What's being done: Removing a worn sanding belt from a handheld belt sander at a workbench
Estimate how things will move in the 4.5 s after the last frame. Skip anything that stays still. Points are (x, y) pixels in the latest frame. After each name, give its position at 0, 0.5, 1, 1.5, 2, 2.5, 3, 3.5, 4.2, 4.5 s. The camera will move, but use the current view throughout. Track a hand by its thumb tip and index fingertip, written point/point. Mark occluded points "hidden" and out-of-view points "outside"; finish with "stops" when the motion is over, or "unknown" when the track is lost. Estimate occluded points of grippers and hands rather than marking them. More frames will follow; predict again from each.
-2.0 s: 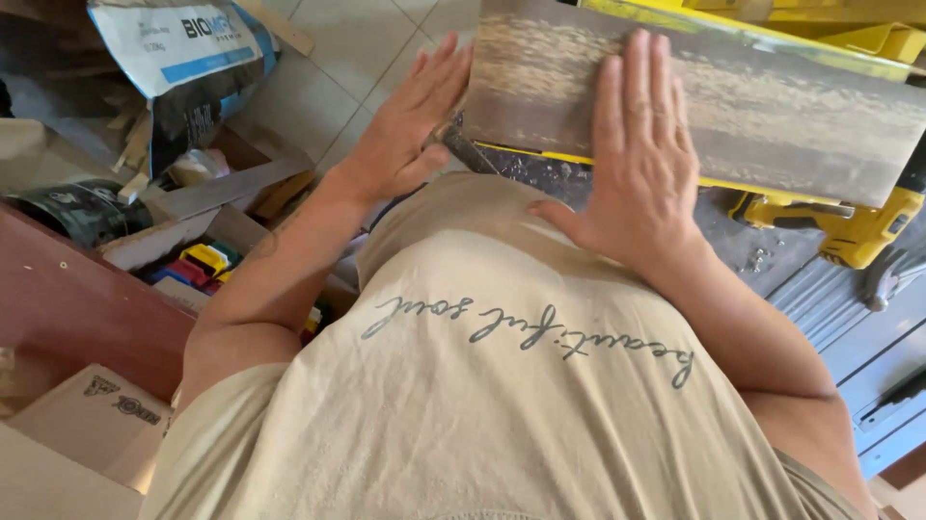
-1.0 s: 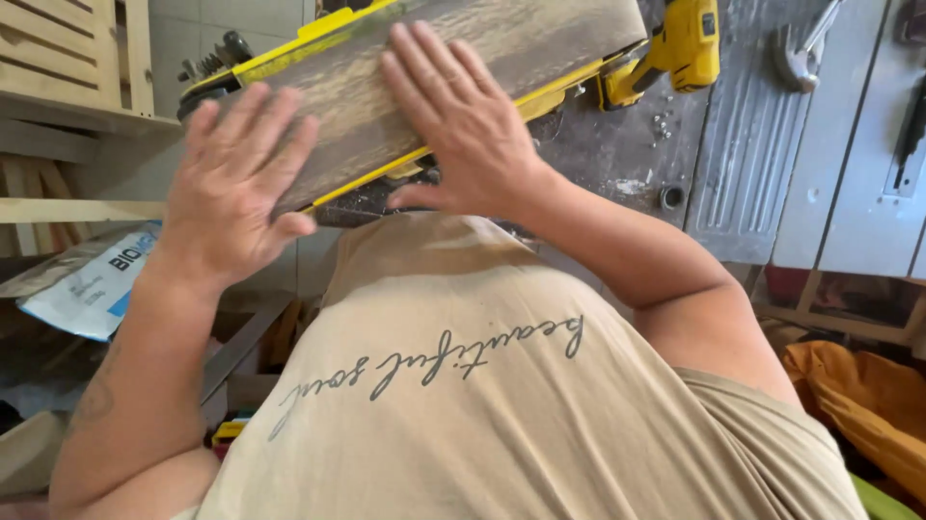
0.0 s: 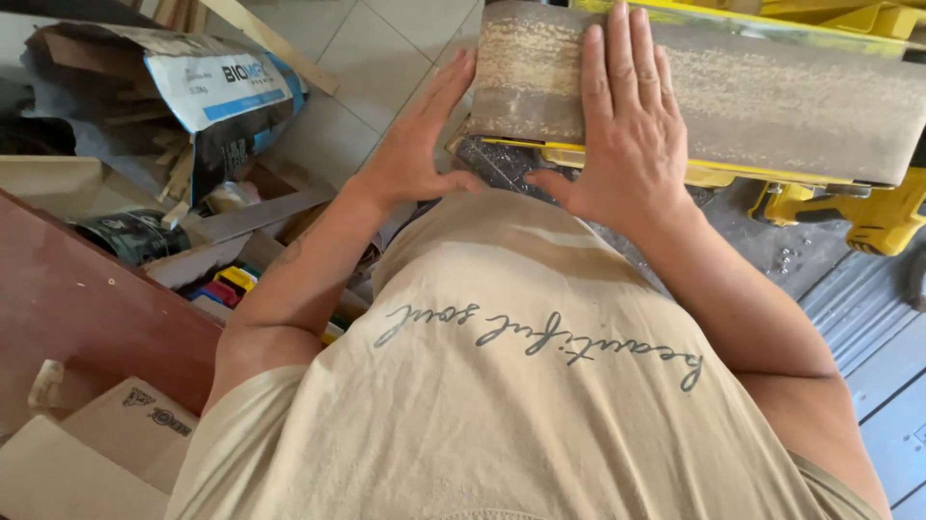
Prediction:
worn brown sanding belt: (702, 98) (696, 89) (680, 90) (672, 80) (668, 88) (665, 91) (670, 95) (674, 86) (675, 94) (669, 94)
left hand: (483, 190)/(473, 65) (521, 69)/outside (517, 153)/outside (495, 160)/(477, 14) (487, 163)/(475, 24) (505, 156)/outside (500, 171)/(497, 7) (582, 183)/outside (563, 155)/(573, 19) (540, 162)/(535, 18)
right hand: (524, 179)/(590, 31) (518, 151)/outside (519, 146)/outside (522, 154)/(561, 1) (522, 158)/(558, 12) (524, 144)/outside (522, 150)/outside (650, 167)/(795, 41) (687, 158)/(813, 67) (651, 158)/(774, 63)

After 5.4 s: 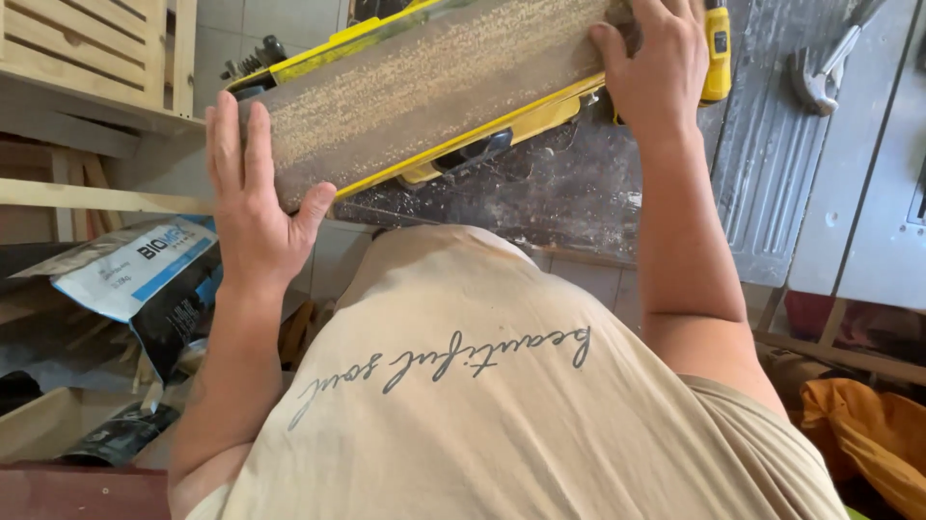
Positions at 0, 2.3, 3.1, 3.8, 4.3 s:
worn brown sanding belt: (434, 87) (418, 96) (469, 68) (426, 89) (447, 88)
thin strip of sanding belt: hidden (268, 170) (223, 215) (262, 188) (311, 202)
left hand: (327, 189)/(258, 108) (98, 211)/(117, 283) (32, 242)/(65, 238) (239, 198)/(222, 233) (277, 221)/(273, 232)
right hand: (601, 27)/(624, 8) (484, 33)/outside (505, 27)/outside (387, 109)/(390, 23) (433, 98)/(441, 10)

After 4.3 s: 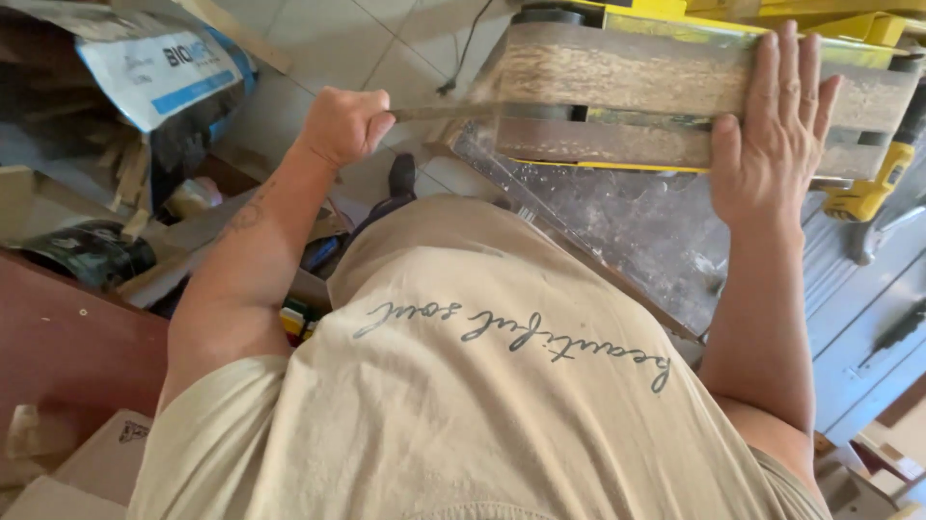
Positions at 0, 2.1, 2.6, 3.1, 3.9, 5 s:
worn brown sanding belt: (687, 98) (673, 89) (673, 89) (673, 89) (673, 89) (664, 113)
thin strip of sanding belt: (431, 113) (306, 112) (288, 178) (334, 169) (424, 90) (450, 129)
yellow cordless drill: (868, 188) hidden (849, 300) (809, 315) (761, 305) (761, 305)
left hand: (391, 114)/(374, 121) (307, 108)/(304, 136) (302, 152)/(310, 129) (306, 128)/(303, 106) (398, 104)/(365, 137) (382, 115)/(354, 130)

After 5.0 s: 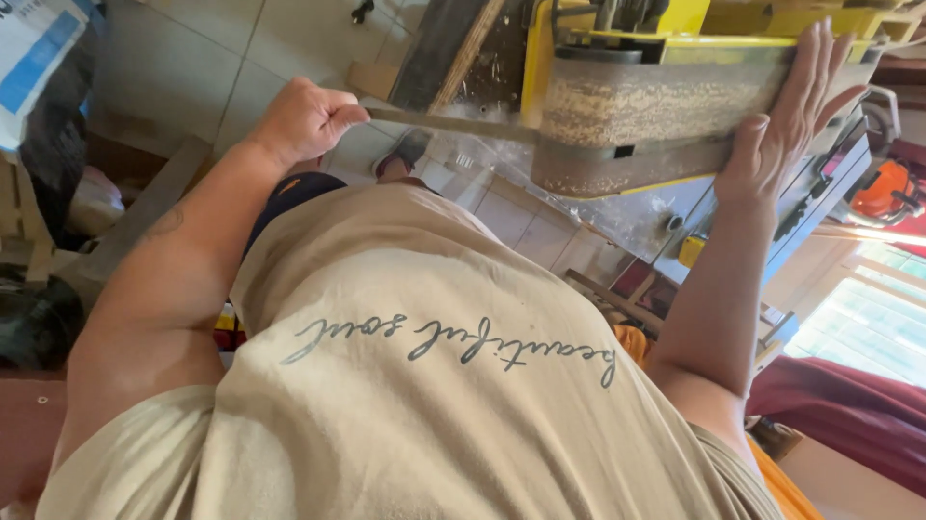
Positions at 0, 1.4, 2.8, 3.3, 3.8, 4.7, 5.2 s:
worn brown sanding belt: (680, 116) (684, 123) (682, 107) (675, 105) (685, 118) (676, 165) (707, 149)
thin strip of sanding belt: (441, 123) (446, 116) (502, 125) (500, 104) (455, 91) (336, 57) (550, 163)
left hand: (365, 116)/(327, 130) (390, 105)/(361, 116) (493, 112)/(458, 128) (488, 97)/(474, 110) (165, 125)/(153, 141) (348, 124)/(342, 142) (547, 208)/(543, 150)
right hand: (761, 127)/(815, 33) (764, 138)/(818, 39) (722, 125)/(764, 25) (749, 118)/(782, 17) (818, 103)/(853, 28) (631, 190)/(649, 187) (566, 194)/(611, 174)

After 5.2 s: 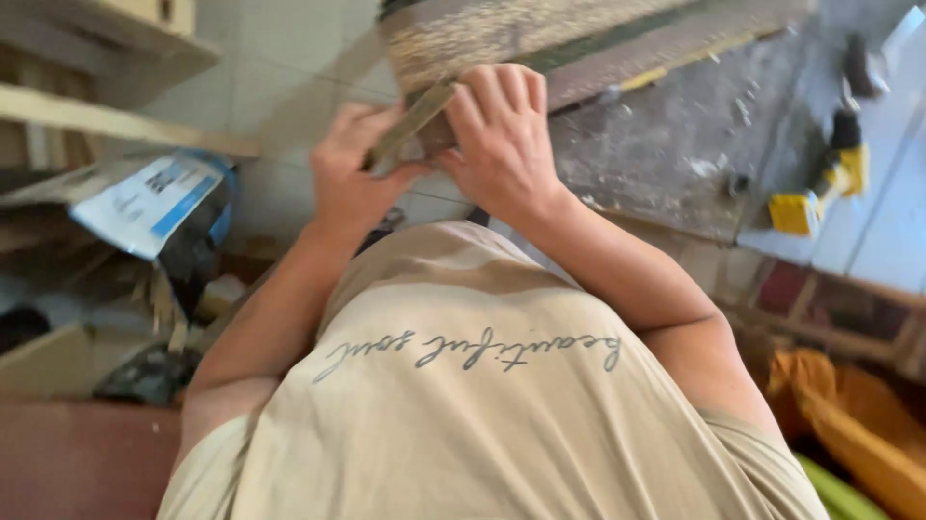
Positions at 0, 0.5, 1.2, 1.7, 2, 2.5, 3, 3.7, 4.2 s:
worn brown sanding belt: (608, 61) (589, 76) (603, 110) (627, 95) (617, 106) (511, 131) (480, 99) (457, 74) (444, 56)
thin strip of sanding belt: (411, 123) (419, 92) (459, 170) (462, 146) (475, 141) (400, 150) (395, 226) (377, 158) (349, 140)
left hand: (430, 167)/(401, 114) (441, 154)/(411, 118) (453, 165)/(427, 159) (418, 165)/(439, 142) (457, 157)/(456, 146) (427, 178)/(410, 156) (407, 173)/(393, 156) (409, 172)/(393, 160) (388, 153)/(376, 134)
right hand: (437, 146)/(448, 106) (449, 143)/(452, 120) (503, 159)/(493, 165) (495, 152)/(476, 158) (513, 169)/(491, 158) (542, 176)/(541, 176) (469, 141)/(473, 105) (417, 122)/(423, 120) (403, 130)/(394, 120)

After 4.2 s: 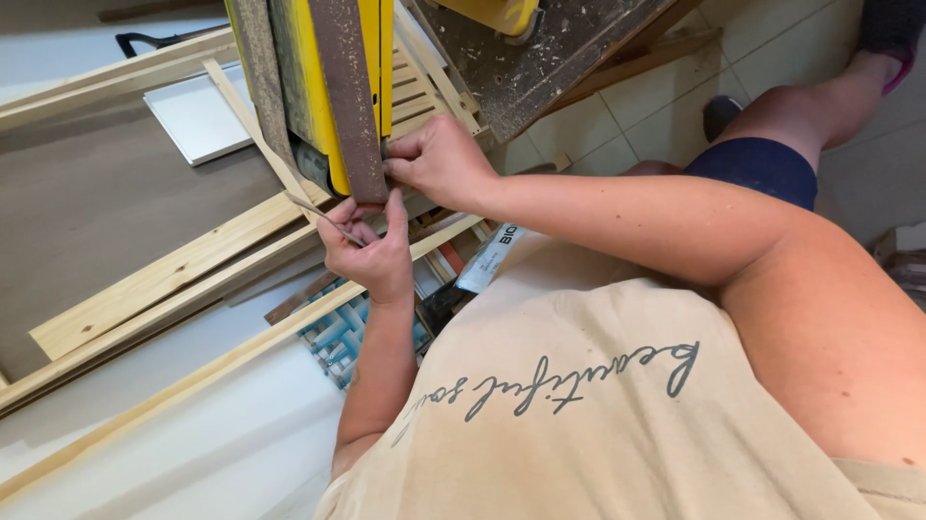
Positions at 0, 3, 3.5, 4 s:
worn brown sanding belt: (347, 90) outside outside outside
thin strip of sanding belt: (333, 225) outside outside outside
left hand: (393, 190)/(354, 199) outside outside unknown

